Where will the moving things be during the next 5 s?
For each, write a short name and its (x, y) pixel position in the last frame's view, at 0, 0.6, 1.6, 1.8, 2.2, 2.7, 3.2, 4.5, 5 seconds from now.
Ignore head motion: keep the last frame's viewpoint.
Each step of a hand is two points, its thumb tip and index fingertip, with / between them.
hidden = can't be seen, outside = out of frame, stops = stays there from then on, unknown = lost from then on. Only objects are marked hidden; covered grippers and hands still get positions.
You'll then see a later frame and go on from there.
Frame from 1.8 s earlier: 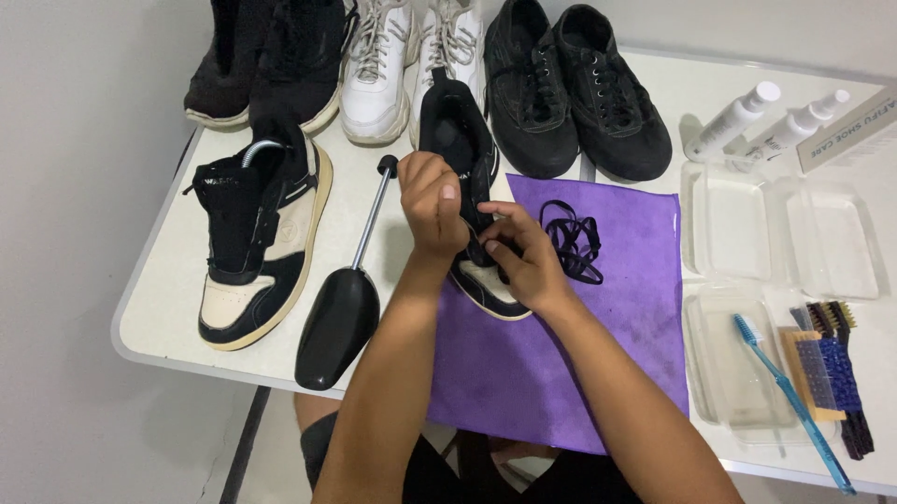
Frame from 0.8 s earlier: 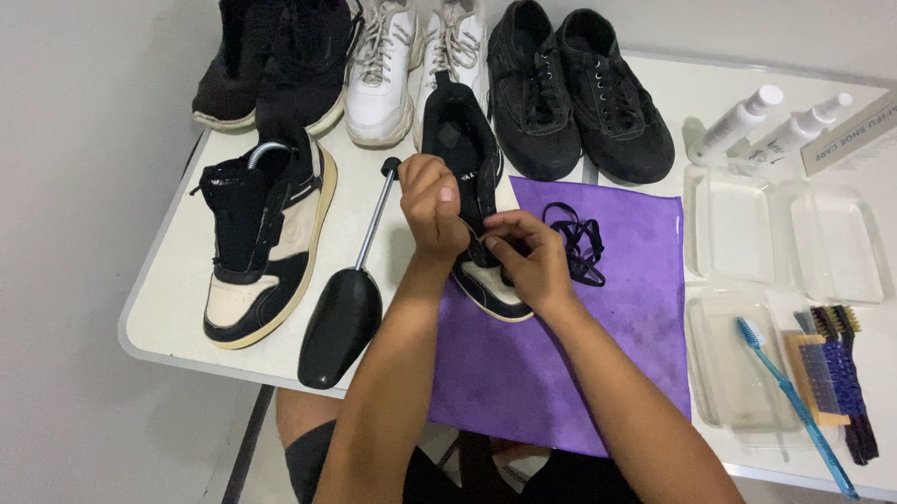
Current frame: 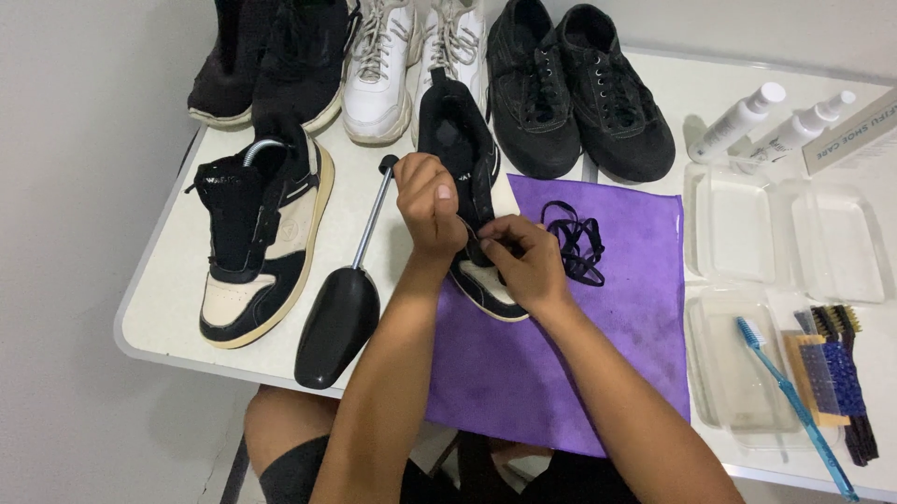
right hand: (485, 243)/(478, 234) (478, 252)/(478, 238) (490, 243)/(479, 239) (485, 249)/(481, 240) (482, 252)/(477, 246) (486, 251)/(481, 233) (479, 255)/(481, 212) (476, 266)/(476, 211) (488, 253)/(479, 208)

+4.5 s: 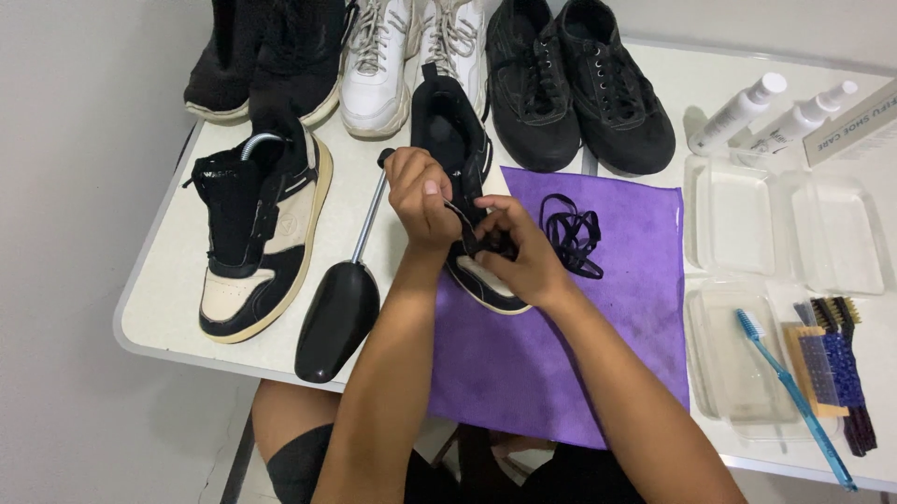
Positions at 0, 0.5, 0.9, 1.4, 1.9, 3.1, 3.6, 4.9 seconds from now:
right hand: (476, 257)/(476, 203) (488, 245)/(479, 199) (481, 249)/(478, 236) (483, 245)/(478, 238) (483, 247)/(483, 241) (474, 265)/(472, 214) (489, 254)/(483, 197) (486, 256)/(479, 206)

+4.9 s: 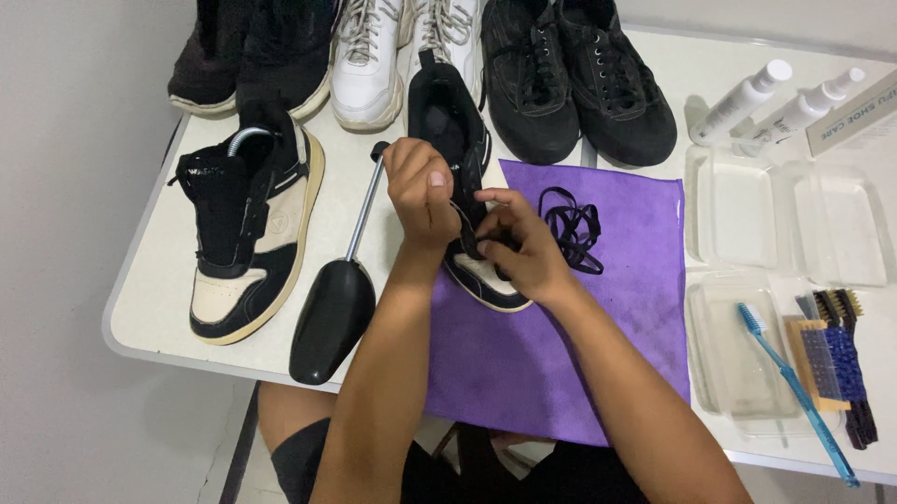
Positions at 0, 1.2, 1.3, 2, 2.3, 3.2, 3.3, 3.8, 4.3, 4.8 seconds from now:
right hand: (484, 249)/(476, 197) (472, 263)/(481, 205) (474, 262)/(483, 207) (482, 245)/(475, 217) (480, 245)/(471, 218) (474, 230)/(470, 216) (471, 235)/(469, 224) (465, 255)/(472, 244) (464, 255)/(473, 247) (462, 250)/(477, 249)

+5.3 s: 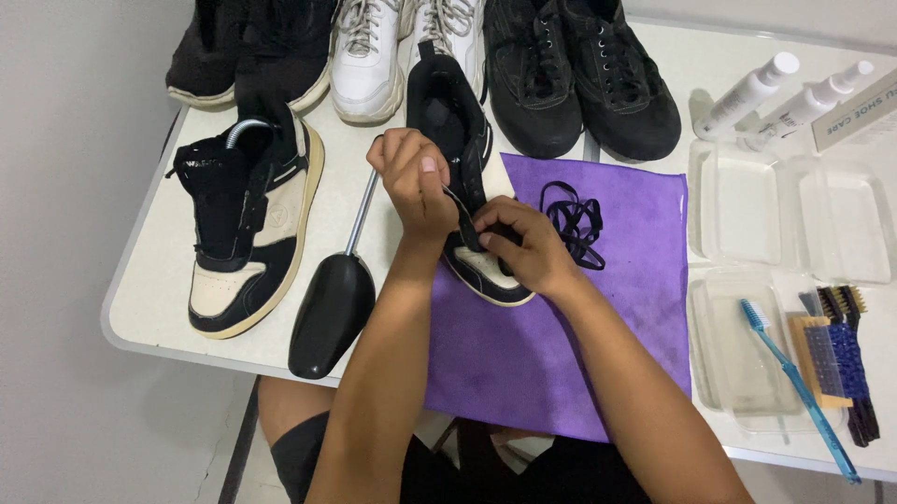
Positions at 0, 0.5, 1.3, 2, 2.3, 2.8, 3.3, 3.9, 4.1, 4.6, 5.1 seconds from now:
left hand: (429, 156)/(442, 193) (450, 145)/(459, 171) (463, 148)/(472, 146) (456, 152)/(461, 124) (454, 154)/(459, 129) (457, 136)/(457, 119) (464, 154)/(466, 116) (459, 141)/(471, 129) (451, 147)/(458, 146) (516, 186)/(504, 188) (517, 168)/(503, 176)
right hand: (480, 234)/(473, 233) (482, 224)/(475, 225) (482, 223)/(476, 218) (483, 223)/(482, 191) (499, 220)/(510, 189) (497, 217)/(498, 189) (491, 222)/(491, 192) (488, 222)/(492, 203) (485, 231)/(490, 217) (529, 191)/(528, 185) (519, 190)/(518, 185)

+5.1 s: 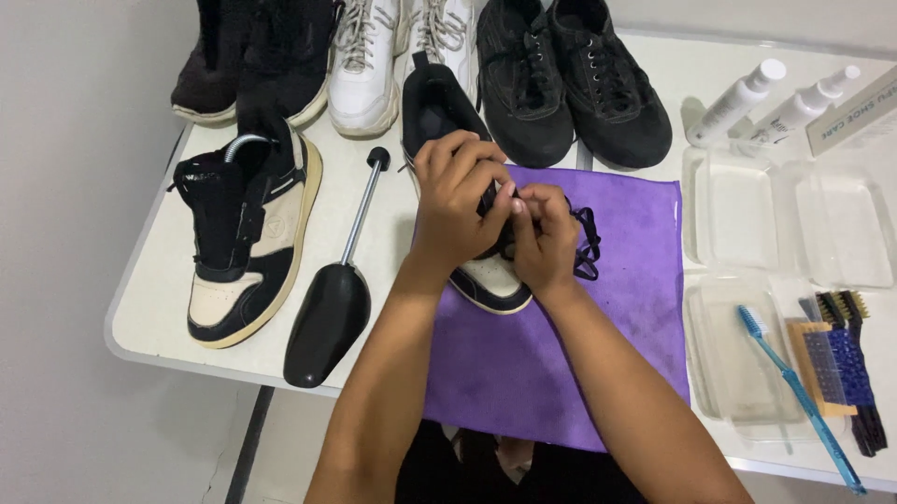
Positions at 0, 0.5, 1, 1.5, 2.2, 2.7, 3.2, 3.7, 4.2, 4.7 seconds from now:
left hand: (515, 181)/(503, 189) (514, 183)/(495, 199) (499, 192)/(483, 202) (499, 185)/(490, 197) (505, 181)/(497, 192) (507, 184)/(497, 192) (513, 185)/(502, 192) (488, 182)/(466, 201) (465, 166)/(451, 192) (458, 156)/(449, 205)
right hand: (519, 201)/(518, 198) (507, 194)/(513, 194) (500, 205)/(499, 202) (501, 198)/(505, 192) (503, 200)/(497, 195) (515, 191)/(507, 189) (513, 189)/(508, 187) (483, 228)/(481, 231) (479, 244)/(469, 239) (474, 252)/(470, 241)

